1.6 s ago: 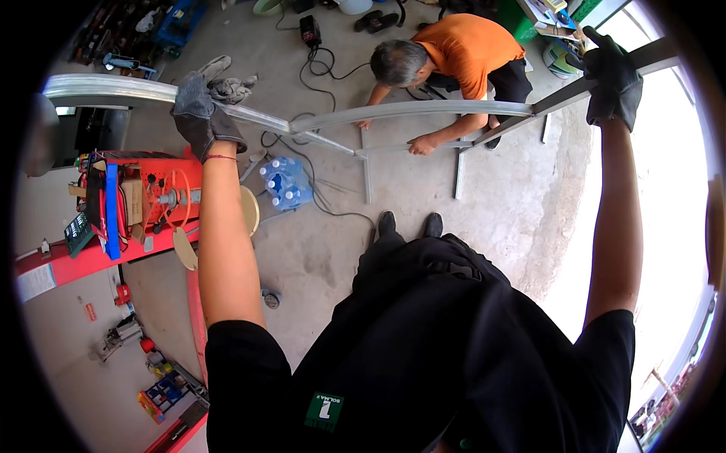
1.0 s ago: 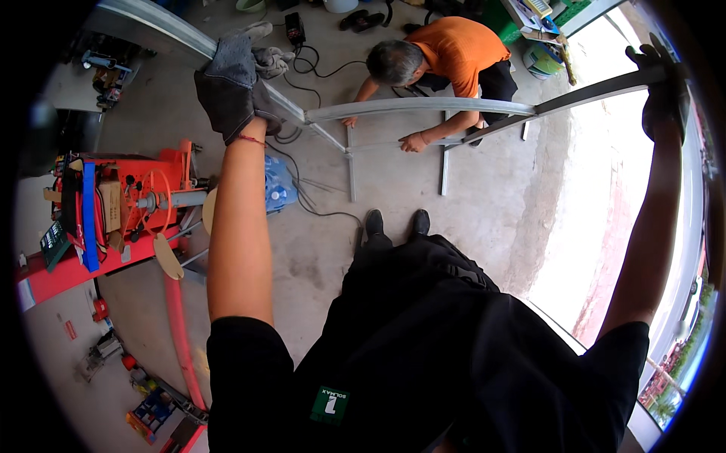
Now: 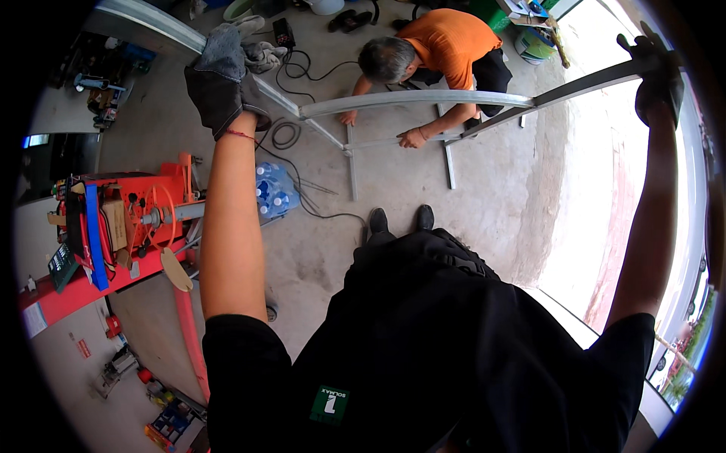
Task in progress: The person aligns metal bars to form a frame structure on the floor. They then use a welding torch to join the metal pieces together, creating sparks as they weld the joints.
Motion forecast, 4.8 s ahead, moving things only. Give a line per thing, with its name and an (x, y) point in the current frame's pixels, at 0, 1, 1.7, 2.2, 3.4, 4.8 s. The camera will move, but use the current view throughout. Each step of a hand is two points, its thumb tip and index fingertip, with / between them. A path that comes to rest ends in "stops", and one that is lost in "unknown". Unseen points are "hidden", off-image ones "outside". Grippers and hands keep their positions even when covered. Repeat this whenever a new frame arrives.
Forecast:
welded metal tube frame: (415, 96) (408, 91) (411, 92) (414, 92) (414, 91) (400, 94)
crumpled grey spare work glove: (263, 55) (253, 65) (252, 66) (251, 67) (252, 69) (264, 65)
left hand: (235, 29)/(251, 22) (223, 41)/(245, 29) (225, 45)/(245, 32) (225, 45)/(243, 32) (217, 50)/(234, 35) (224, 50)/(237, 42)
right hand: (649, 54)/(645, 34) (638, 43)/(629, 28) (645, 43)/(634, 27) (644, 37)/(638, 24) (646, 44)/(643, 42) (628, 57)/(616, 40)

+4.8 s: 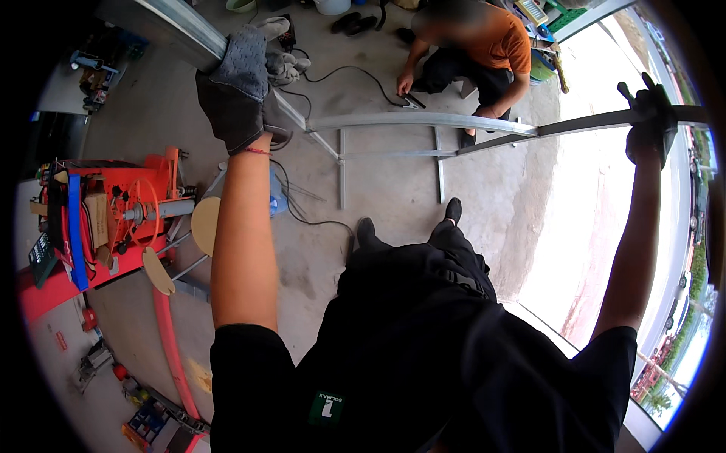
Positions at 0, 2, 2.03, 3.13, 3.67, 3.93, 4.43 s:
welded metal tube frame: (422, 118) (421, 124) (423, 123) (480, 112) (477, 110) (464, 109) (453, 109)
crumpled grey spare work glove: (285, 67) (221, 89) (229, 90) (230, 84) (243, 81) (246, 71) (259, 61)
left hand: (243, 43)/(258, 36) (188, 85)/(193, 69) (192, 83)/(198, 65) (200, 83)/(196, 71) (207, 70)/(222, 50) (219, 60)/(234, 39) (235, 45)/(252, 24)
right hand: (638, 102)/(631, 85) (631, 86)/(633, 86) (630, 86)/(632, 87) (642, 92)/(629, 83) (632, 82)/(629, 91) (637, 80)/(629, 85) (626, 77)/(626, 85)

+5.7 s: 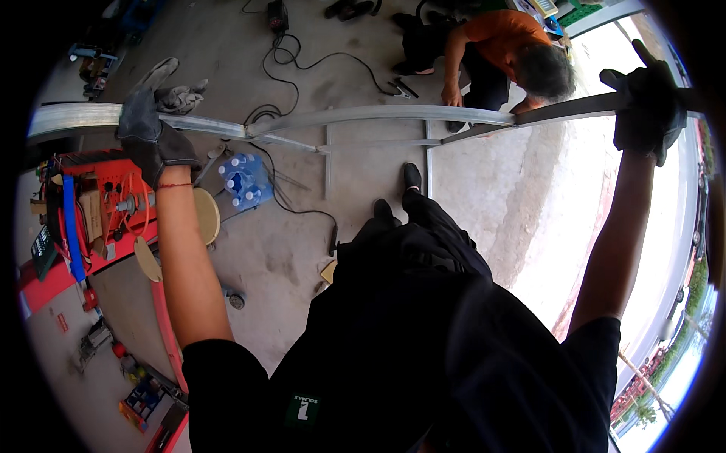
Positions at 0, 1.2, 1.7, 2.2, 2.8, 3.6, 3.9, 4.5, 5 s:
welded metal tube frame: (386, 112) (384, 117) (381, 116) (366, 109) (320, 109) (338, 153) (334, 152) (340, 148) (342, 142)
crumpled grey spare work glove: (180, 99) (185, 95) (183, 103) (223, 103) (246, 119) (304, 136) (298, 134) (296, 137) (291, 133)
left hand: (155, 89)/(168, 64) (157, 82)/(174, 60) (155, 92)/(172, 70) (182, 82)/(212, 71) (228, 109)/(247, 95) (293, 124)/(304, 117) (296, 131)/(309, 117) (298, 131)/(309, 123) (299, 128)/(299, 121)

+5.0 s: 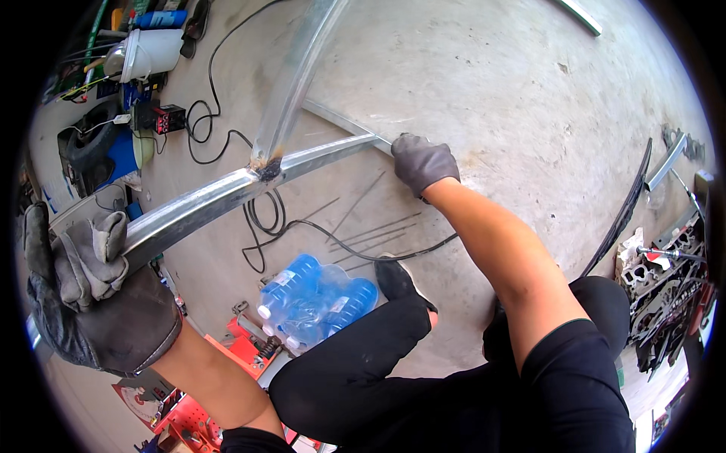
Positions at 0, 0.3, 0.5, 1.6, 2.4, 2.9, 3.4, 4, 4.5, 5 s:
welded metal tube frame: (301, 68) (302, 68) (294, 73) (295, 82) (293, 85) (291, 86) (301, 78) (323, 80) (321, 65) (315, 66)
crumpled grey spare work glove: (91, 258) (91, 262) (85, 261) (89, 253) (91, 267) (86, 263) (91, 271) (94, 315) (96, 291) (94, 295)
left hand: (57, 238)/(64, 217) (44, 248)/(60, 233) (48, 247)/(65, 233) (62, 247)/(80, 236) (82, 243)/(100, 250) (87, 230)/(104, 249) (98, 229)/(114, 259) (91, 268)/(92, 264) (94, 244)/(95, 254) (102, 252)/(104, 261)
right hand: (407, 151)/(408, 151) (405, 151)/(406, 151) (404, 150)/(405, 152) (406, 152)/(409, 152) (410, 155)/(408, 154) (410, 152)/(407, 153) (407, 158)/(409, 153) (385, 141)/(388, 139) (386, 145)/(391, 138) (392, 159)/(401, 150)

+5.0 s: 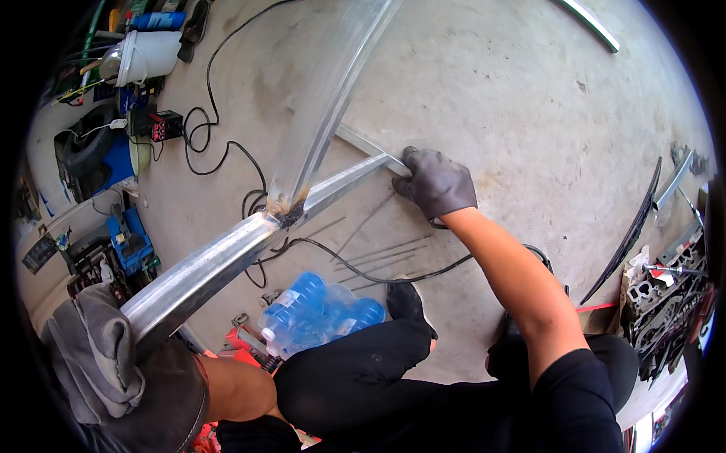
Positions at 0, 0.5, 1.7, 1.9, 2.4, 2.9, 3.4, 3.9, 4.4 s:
welded metal tube frame: (335, 79) (366, 73) (346, 84) (353, 80) (363, 76) (363, 78) (355, 79) (355, 81) (346, 83)
crumpled grey spare work glove: (93, 351) (133, 344) (124, 335) (123, 336) (133, 341) (136, 342) (134, 335) (133, 336) (125, 333)
left hand: (94, 303)/(98, 309) (142, 295)/(144, 298) (153, 288)/(154, 289) (155, 293)/(155, 292) (161, 296)/(159, 296) (162, 296)/(159, 295) (162, 297)/(159, 295) (162, 300)/(159, 295) (157, 302)/(153, 294)
right hand: (406, 179)/(415, 168) (401, 165)/(406, 167) (393, 172)/(407, 161) (391, 166)/(402, 152) stops

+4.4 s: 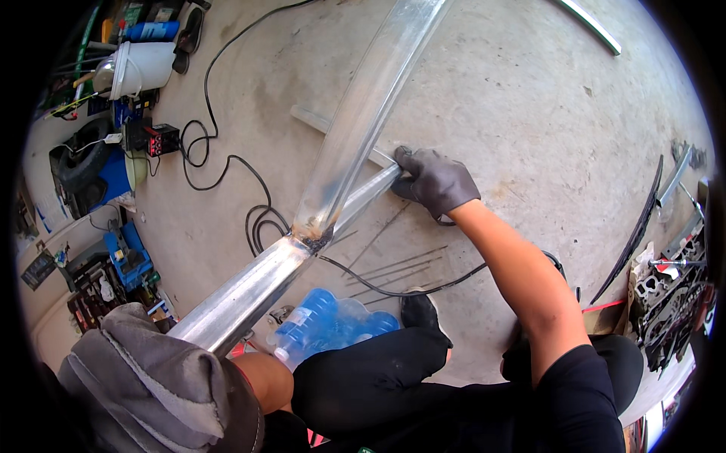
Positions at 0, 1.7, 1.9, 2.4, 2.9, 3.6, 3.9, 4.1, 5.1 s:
welded metal tube frame: (369, 96) (379, 98) (377, 100) (381, 90) (378, 92) (348, 106) (327, 88) (313, 77) outside
short metal base bar: (383, 161) (392, 163) (392, 162) (388, 163) (388, 163) (414, 181) stops
crumpled grey spare work glove: (142, 379) (126, 377) (123, 374) (141, 375) (147, 376) (121, 322) hidden hidden hidden
left hand: (175, 344)/(168, 333) (147, 366)/(141, 346) (143, 367)/(137, 347) (135, 369)/(128, 346) (122, 370)/(118, 344) (82, 372)/(91, 342) unknown
right hand: (404, 178)/(409, 164) (401, 178)/(410, 170) (400, 178)/(410, 170) (398, 180)/(408, 168) (400, 178)/(407, 163) (568, 131)/(571, 117) (572, 297)/(592, 271) (552, 295)/(577, 266) (445, 335)/(439, 217)

